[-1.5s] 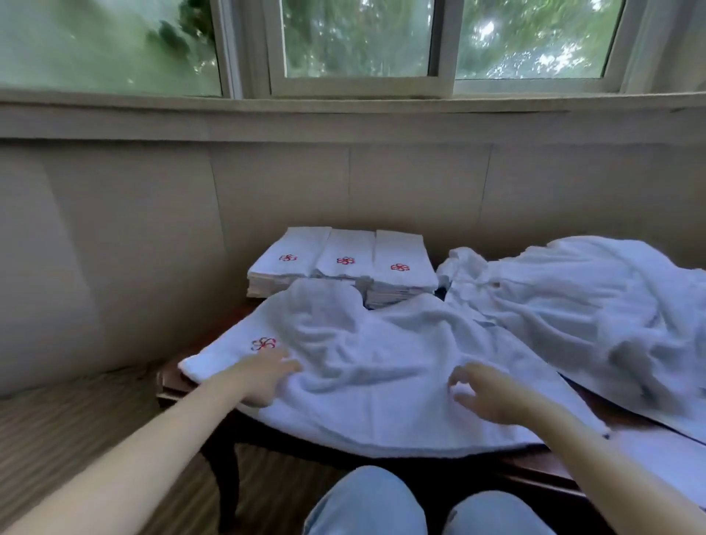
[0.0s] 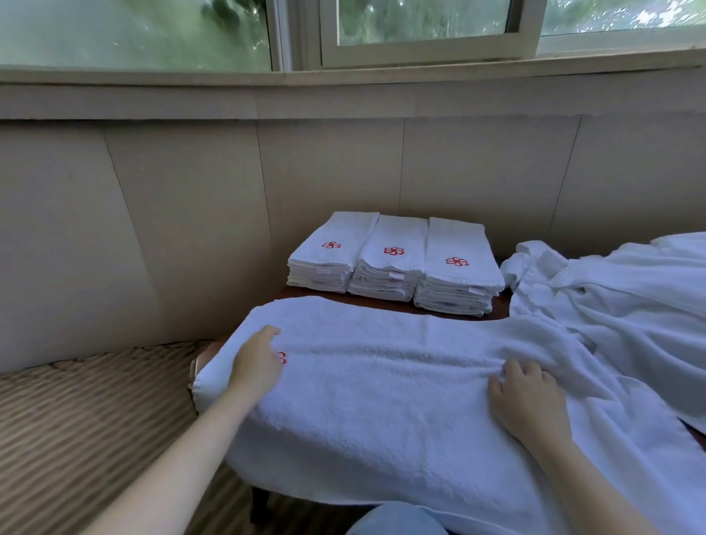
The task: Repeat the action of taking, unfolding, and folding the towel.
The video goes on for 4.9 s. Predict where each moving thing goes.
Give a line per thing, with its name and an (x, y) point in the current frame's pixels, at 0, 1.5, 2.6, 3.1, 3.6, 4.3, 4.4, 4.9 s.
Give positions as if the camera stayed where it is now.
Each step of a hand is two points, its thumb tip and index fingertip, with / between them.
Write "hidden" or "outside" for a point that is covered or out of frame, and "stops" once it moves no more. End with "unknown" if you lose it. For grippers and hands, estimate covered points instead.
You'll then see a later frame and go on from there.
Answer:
white towel with red flower logo: (414, 403) (403, 385) (420, 391) (417, 399) (429, 390) (432, 402) (429, 401) (440, 411)
left hand: (275, 349)/(277, 330) (290, 306)/(294, 305) (317, 327)/(323, 323) (497, 360)/(492, 351) (578, 375)/(565, 340) (584, 420)/(588, 372) (544, 405)/(537, 359) (429, 343)/(417, 324)
right hand: (498, 374)/(506, 371) (520, 320)/(518, 319) (530, 386)/(525, 347) (656, 371)/(652, 372) (622, 400)/(641, 405) (681, 399)/(688, 390) outside (620, 363)/(636, 348)

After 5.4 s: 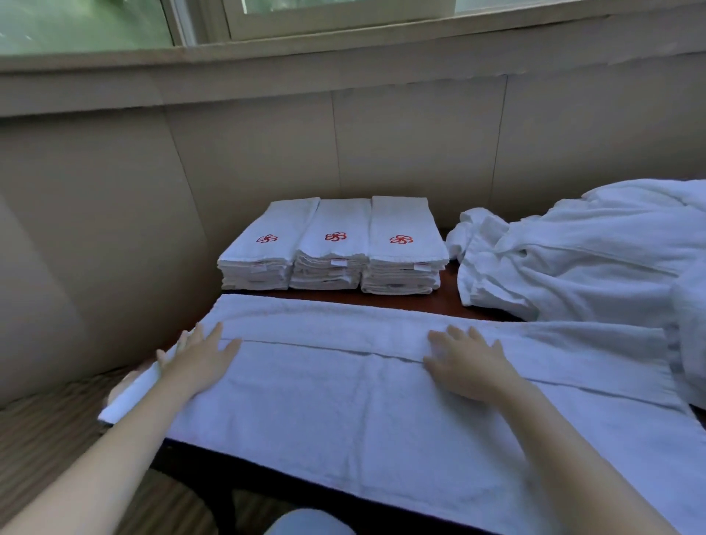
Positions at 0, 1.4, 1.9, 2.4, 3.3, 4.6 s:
white towel with red flower logo: (386, 397) (378, 396) (382, 399) (409, 409) (376, 344) (398, 362)
left hand: (235, 338)/(219, 322) (241, 312)/(220, 305) (291, 375)/(290, 336) (170, 398)/(199, 387) (216, 307)/(221, 289) (278, 341)/(261, 319)
right hand: (429, 353)/(431, 337) (530, 340)/(518, 319) (510, 341)/(523, 320) (285, 472)/(282, 423) (386, 308)/(408, 314) (432, 344)/(438, 344)

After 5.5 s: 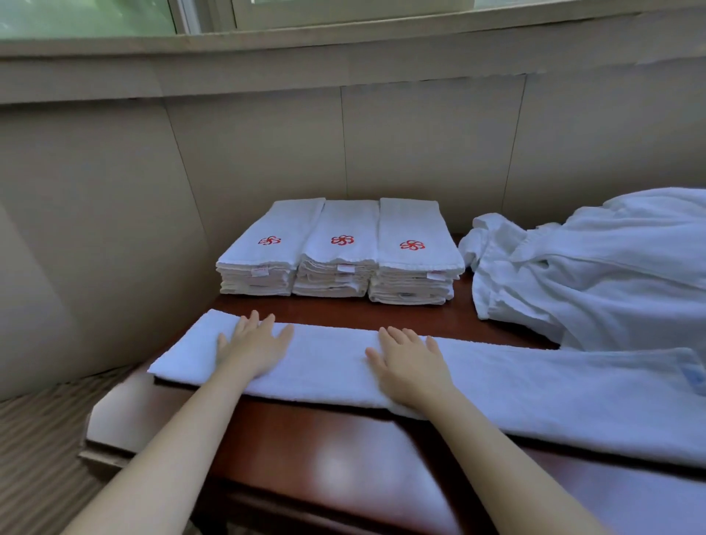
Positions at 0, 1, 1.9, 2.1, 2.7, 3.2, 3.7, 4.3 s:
white towel with red flower logo: (425, 375) (488, 384) (477, 383) (479, 383) (471, 391) (438, 410) (435, 395) (291, 202)
left hand: (288, 325)/(269, 312) (408, 399)/(428, 375) (417, 356)/(370, 347) (413, 362)/(372, 346) (413, 363)/(372, 332) (425, 370)/(425, 342) (422, 342)/(416, 297) (269, 206)/(273, 220)
right hand: (370, 346)/(381, 324) (477, 363)/(473, 358) (647, 409)/(624, 402) (661, 415)/(636, 400) (525, 392)/(555, 387) (481, 368)/(489, 341) (477, 346)/(481, 295) (315, 181)/(315, 163)

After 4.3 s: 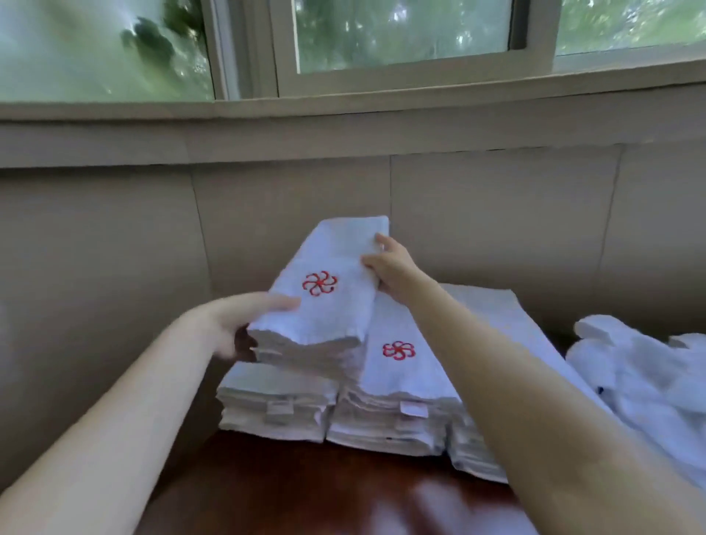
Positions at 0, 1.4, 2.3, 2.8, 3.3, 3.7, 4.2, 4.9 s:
white towel with red flower logo: (325, 287) (295, 328) (309, 317) stops
left hand: (302, 306)/(304, 322) (283, 356)/(320, 319) (610, 520)/(671, 533) outside outside outside outside (141, 350)/(177, 326)
right hand: (361, 268)/(362, 243) (312, 313)/(331, 304) outside outside outside outside outside outside

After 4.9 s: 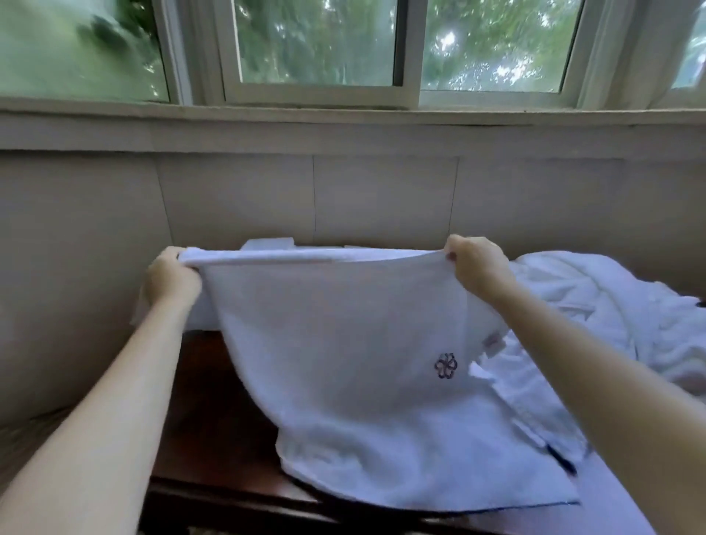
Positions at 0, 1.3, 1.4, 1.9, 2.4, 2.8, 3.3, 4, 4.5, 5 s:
white towel with red flower logo: (359, 364) (333, 400) (333, 403) (335, 382) (268, 285) (332, 377) (317, 400) (310, 412) stops
left hand: (180, 262)/(190, 255) (305, 413)/(300, 386) (324, 441)/(318, 406) (201, 429)/(212, 415) (11, 162)/outside (269, 308)/(251, 276) (228, 343)/(228, 321) (179, 320)/(196, 319) (150, 388)/(167, 376) (194, 384)/(209, 364)
right hand: (468, 260)/(456, 256) (450, 418)/(448, 404) (426, 450)/(421, 417) (483, 372)/(475, 381) (479, 201)/(539, 155) (423, 297)/(433, 283) (425, 349)/(422, 341) (428, 319)/(430, 309) (441, 371)/(439, 374) (446, 334)/(447, 339)

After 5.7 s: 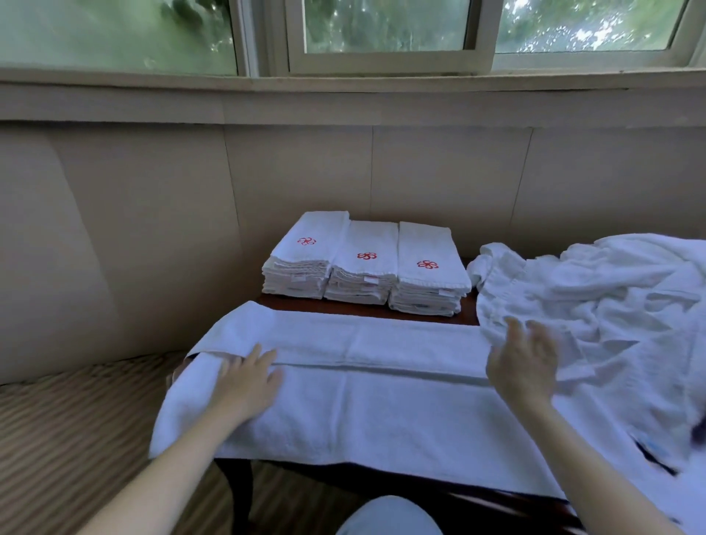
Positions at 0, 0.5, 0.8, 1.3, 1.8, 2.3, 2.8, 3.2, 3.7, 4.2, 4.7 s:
white towel with red flower logo: (370, 392) (387, 394) (386, 391) (385, 398) (379, 390) (377, 393) (363, 392) (384, 395) (370, 399) (381, 399) (380, 393)
left hand: (274, 364)/(273, 345) (276, 343)/(263, 332) (218, 348)/(215, 348) (236, 343)/(207, 305) (239, 319)/(242, 318) (277, 311)/(274, 307) (313, 313)/(293, 302) (449, 354)/(433, 333) (403, 352)/(390, 328) (446, 359)/(432, 334) (337, 366)/(340, 339)
right hand: (495, 352)/(509, 324) (505, 364)/(528, 352) (512, 375)/(518, 364) (370, 348)/(367, 338) (358, 360)/(358, 342) (395, 349)/(401, 334) (437, 341)/(441, 338) (479, 364)/(497, 362) (486, 374)/(496, 353) (475, 355)/(482, 338) (475, 360)/(467, 348)

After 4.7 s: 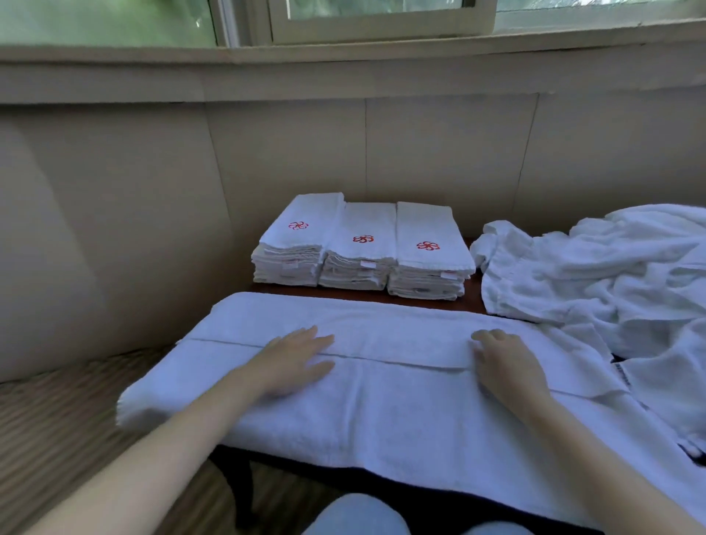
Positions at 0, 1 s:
white towel with red flower logo: (381, 386) (349, 341)
left hand: (333, 359)/(335, 330) (139, 315)/(148, 312)
right hand: (482, 348)/(473, 335) (389, 326)/(388, 318)

